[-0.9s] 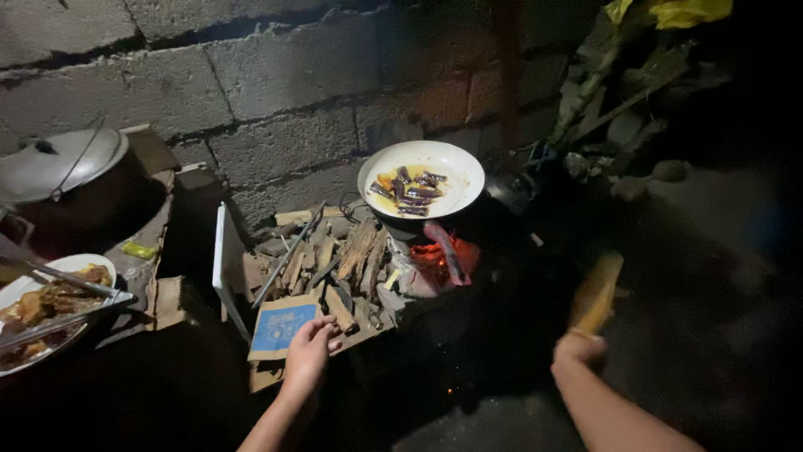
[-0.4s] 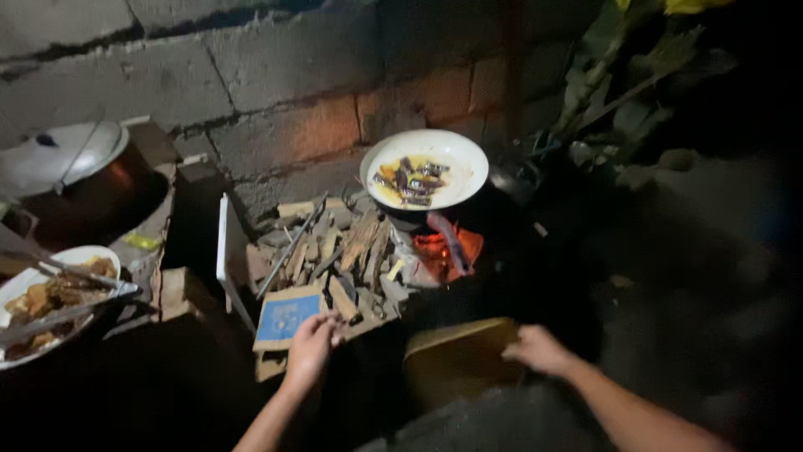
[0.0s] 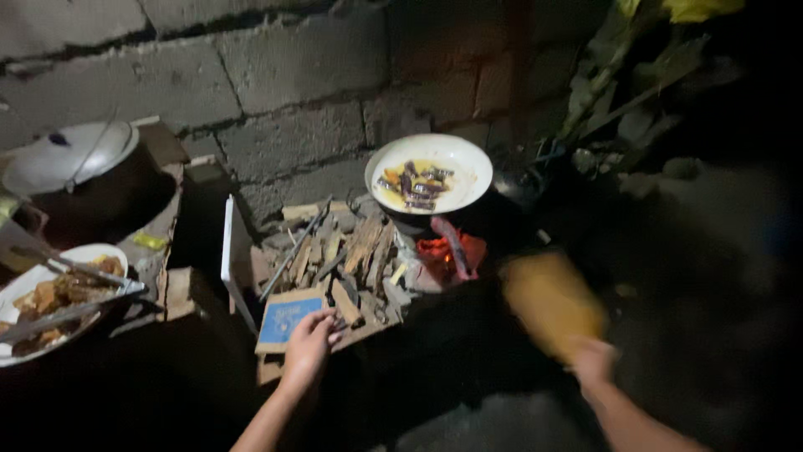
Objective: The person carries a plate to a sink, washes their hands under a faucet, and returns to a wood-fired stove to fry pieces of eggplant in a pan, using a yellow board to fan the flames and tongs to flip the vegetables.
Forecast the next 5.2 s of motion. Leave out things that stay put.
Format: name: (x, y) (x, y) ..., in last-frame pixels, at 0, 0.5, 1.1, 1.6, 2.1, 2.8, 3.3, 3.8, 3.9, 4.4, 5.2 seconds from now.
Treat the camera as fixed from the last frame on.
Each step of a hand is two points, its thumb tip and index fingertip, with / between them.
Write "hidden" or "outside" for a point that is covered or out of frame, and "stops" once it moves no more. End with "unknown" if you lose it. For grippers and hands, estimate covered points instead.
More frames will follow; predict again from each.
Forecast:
yellow rectangular board: (553, 305) (499, 305) (614, 288) (456, 365) (570, 276) (513, 324) (453, 367) (319, 293) (306, 269) (255, 272) (246, 274)
left hand: (330, 320)/(337, 317) (333, 314)/(339, 307) (333, 321)/(339, 313) (329, 309)/(331, 300) (340, 301)/(339, 289) (363, 315)/(353, 298) (311, 328)/(306, 319) (271, 300)/(275, 294) (265, 293)/(271, 289) (253, 290)/(258, 279) (251, 305)/(256, 298)
right hand: (574, 338)/(567, 338) (532, 341)/(537, 351) (548, 319)/(549, 320) (512, 337)/(513, 338) (543, 306)/(541, 315) (527, 346)/(522, 348) (474, 370)/(466, 371) (352, 292)/(347, 288) (339, 272)/(342, 278) (325, 293)/(315, 295) (246, 302)/(259, 295)

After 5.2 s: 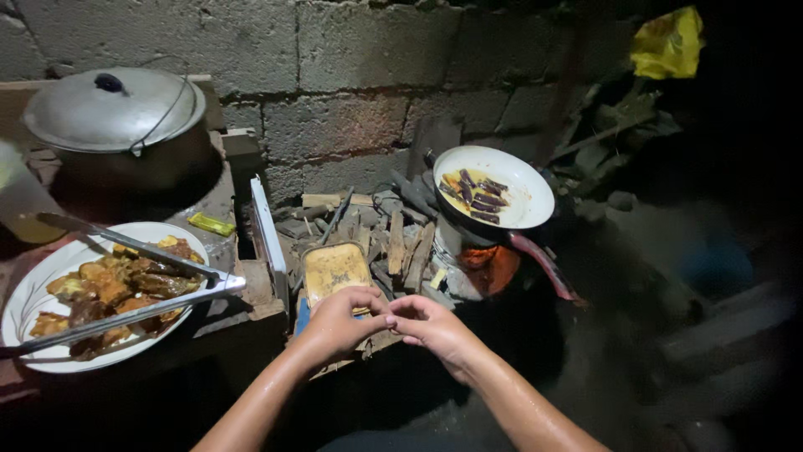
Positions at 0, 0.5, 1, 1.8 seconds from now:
metal tongs: (143, 282) (143, 282) (143, 282) (160, 220)
left hand: (392, 323)/(385, 313) (369, 315)/(363, 314) (237, 323)/(251, 331) (202, 310)/(223, 311)
right hand: (392, 320)/(388, 310) (379, 327)/(378, 318) (213, 293)/(233, 235) (230, 269)/(253, 253)

